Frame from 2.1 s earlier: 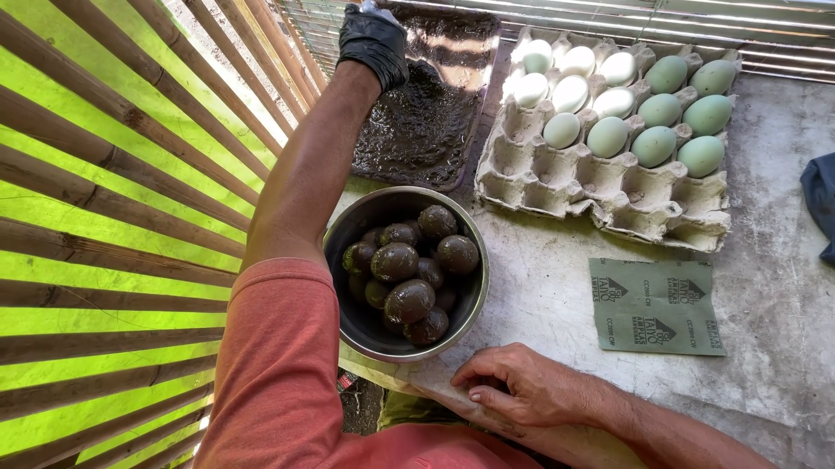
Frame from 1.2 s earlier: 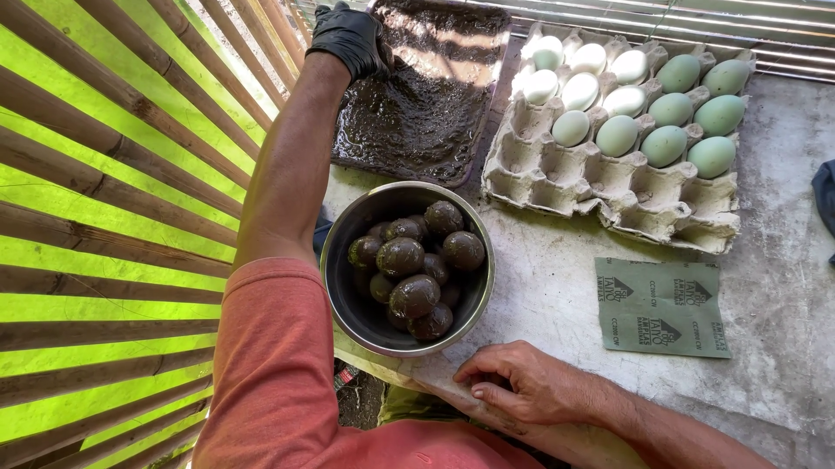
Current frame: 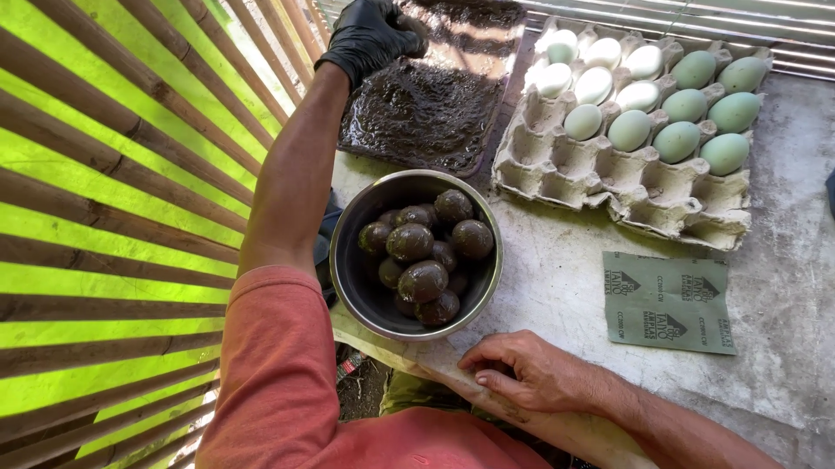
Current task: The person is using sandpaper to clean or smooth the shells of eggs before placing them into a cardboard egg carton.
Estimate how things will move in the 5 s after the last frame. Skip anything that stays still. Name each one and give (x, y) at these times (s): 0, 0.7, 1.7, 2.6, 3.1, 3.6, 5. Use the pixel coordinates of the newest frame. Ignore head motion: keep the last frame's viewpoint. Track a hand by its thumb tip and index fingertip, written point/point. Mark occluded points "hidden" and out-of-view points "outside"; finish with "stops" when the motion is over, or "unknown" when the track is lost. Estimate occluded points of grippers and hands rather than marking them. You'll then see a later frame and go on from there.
mud-coated egg: (411, 31) (342, 211) (379, 300) stops
small dark blue cloth: (326, 241) (326, 241) (326, 241) (326, 241) (317, 232) (252, 349) (256, 393)
left hand: (404, 32)/(395, 27) (355, 227)/(341, 189) (383, 314)/(367, 280) (310, 264)/(291, 222) (311, 243)/(308, 240) (230, 364)/(232, 351) outside/(217, 406)
right hand: (480, 377)/(464, 370) (480, 374)/(466, 363) (478, 370)/(462, 362) (478, 368)/(462, 361) (477, 375)/(460, 365) outside/(366, 450) (244, 389)/(251, 409)

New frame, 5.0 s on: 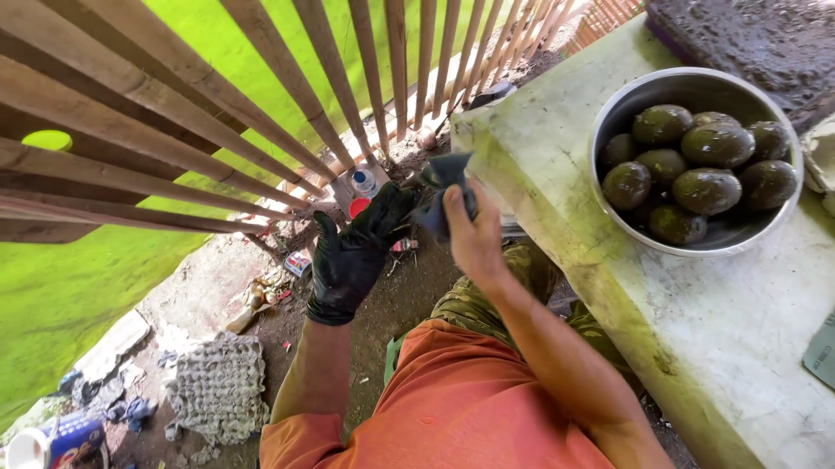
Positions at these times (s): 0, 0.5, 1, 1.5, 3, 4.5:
small dark blue cloth: (446, 195) (508, 194) (801, 413) (775, 431) outside (527, 121)
left hand: (310, 209)/(391, 187) (488, 207)/(540, 195) (735, 396)/(760, 382) (729, 377)/(770, 391) (798, 386)/(823, 368) (557, 127)/(529, 93)
right hand: (450, 184)/(432, 207) (492, 200)/(506, 204) (722, 429)/(763, 367) (765, 434)/(755, 468) (739, 403)/(797, 377) (752, 435)/(778, 427)

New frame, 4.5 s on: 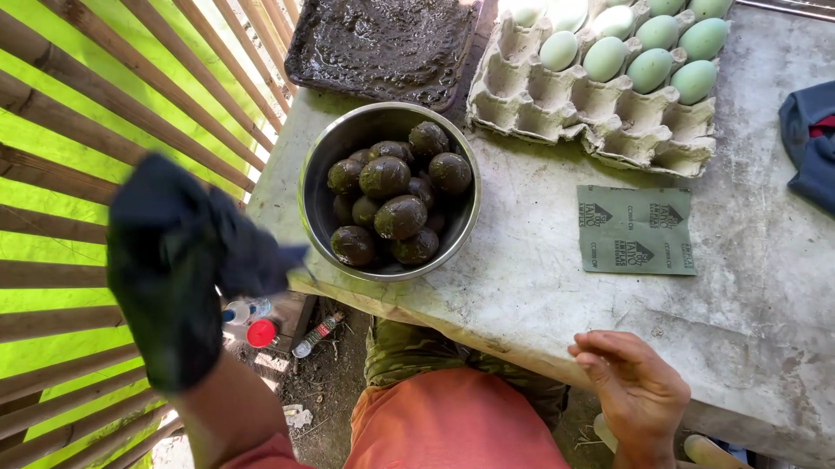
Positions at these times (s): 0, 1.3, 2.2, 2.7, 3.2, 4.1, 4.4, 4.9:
small dark blue cloth: (235, 248) (288, 165) stops
pale green egg: (693, 82) (693, 82) (694, 81) (701, 79) (642, 171) (578, 154) (577, 156) (571, 166)
left hand: (282, 220)/(233, 215) (557, 394)/(567, 366) (617, 173)/(650, 171) (613, 169)/(631, 158) (657, 207)/(645, 127) (549, 126)/(580, 114) (557, 126)/(580, 119) (566, 136)/(581, 129)
right hand: (580, 359)/(590, 338) (630, 256)/(631, 226) (676, 112)/(696, 62) (692, 97)/(705, 60) (682, 147)/(639, 157) (603, 282)/(607, 195) (599, 286)/(613, 174) (602, 283)/(617, 172)

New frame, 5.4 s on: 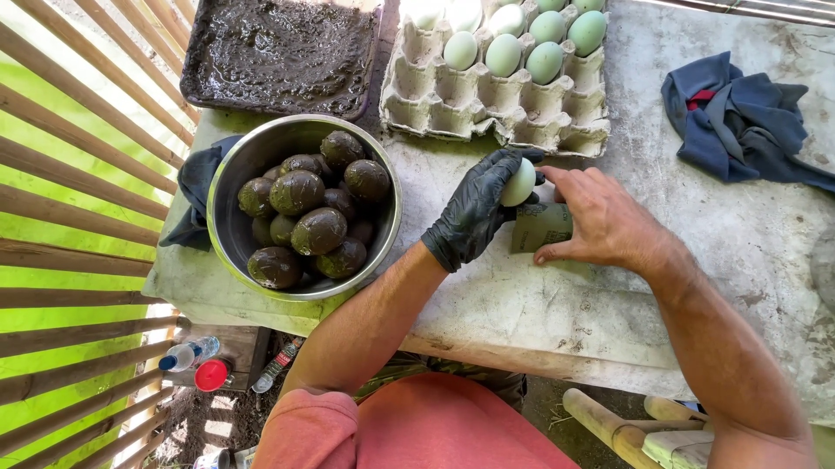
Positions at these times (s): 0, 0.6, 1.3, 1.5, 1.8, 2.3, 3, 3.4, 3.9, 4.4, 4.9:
pale green egg: (515, 181) (502, 159) (510, 145) (515, 152) (515, 151) (510, 146) (503, 145) (509, 148) (513, 150) (516, 152) hidden
green sandpaper sheet: (548, 225) (615, 175) (521, 171) (530, 143) (539, 131) (534, 137) (534, 147) (540, 136) (520, 170) (557, 133) (517, 180)
left hand: (499, 142)/(513, 141) (490, 134)/(518, 127) (497, 136)/(529, 121) (499, 133)/(528, 122) (490, 127)/(522, 116) (499, 123)/(520, 119) (485, 128)/(513, 117) (493, 119)/(512, 113) (493, 125)/(514, 117) (501, 124)/(525, 122) (509, 131)/(532, 130)
right hand: (528, 269)/(544, 172) (624, 176)/(614, 158) (517, 205)/(504, 167) (532, 187)/(525, 139) (549, 171)/(536, 123) (536, 183)/(525, 141) (542, 186)/(522, 146) (561, 175)/(542, 130) (544, 197)/(510, 161) (565, 174)/(552, 129) (521, 208)/(506, 171)

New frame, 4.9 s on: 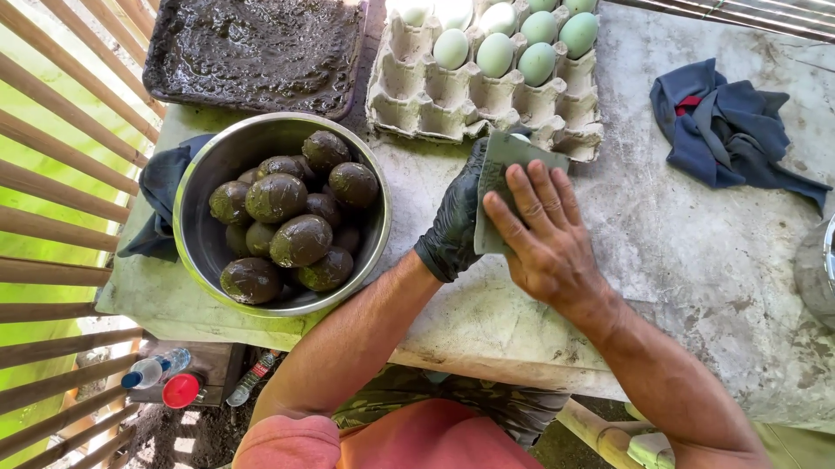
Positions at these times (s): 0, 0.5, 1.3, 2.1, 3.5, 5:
pale green egg: hidden hidden hidden (521, 176) hidden (504, 172)
green sandpaper sheet: (518, 191) (529, 152) (520, 154) (573, 151) (518, 175) (549, 151)
left hand: (504, 138)/(526, 138) (508, 147)/(527, 144) (507, 142)/(524, 140) (505, 147)/(536, 146) (475, 137)/(515, 142) (497, 154)/(511, 146)
right hand: (516, 219)/(502, 181) (528, 193)/(523, 143) (531, 191)/(516, 159) (582, 174)/(581, 134) (511, 190)/(514, 175) (538, 178)/(521, 158)

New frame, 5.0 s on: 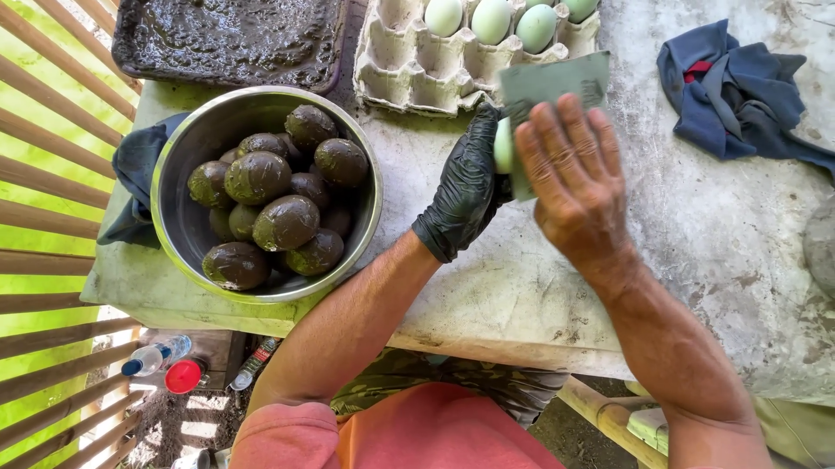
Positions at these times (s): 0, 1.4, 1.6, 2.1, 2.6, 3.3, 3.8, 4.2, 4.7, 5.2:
green sandpaper sheet: (553, 120) (557, 115) (536, 137) (548, 112) (552, 129) (537, 141) (534, 111) (569, 99) (541, 133) (537, 119)
left hand: (497, 124)/(512, 116) (487, 110)/(512, 114) (486, 119)/(502, 101) (488, 111)/(516, 104) (483, 109)/(512, 90) (487, 113)/(507, 91) (479, 103)/(508, 100) (463, 90)/(520, 101) (453, 96)/(516, 104) (441, 106)/(498, 99)
right hand: (542, 150)/(523, 128) (551, 145)/(540, 111) (533, 160)/(513, 140) (540, 141)/(522, 114) (544, 155)/(523, 131) (537, 159)/(516, 134) (551, 149)/(534, 112) (574, 133)/(569, 99) (545, 162)/(537, 135) (542, 159)/(527, 126)

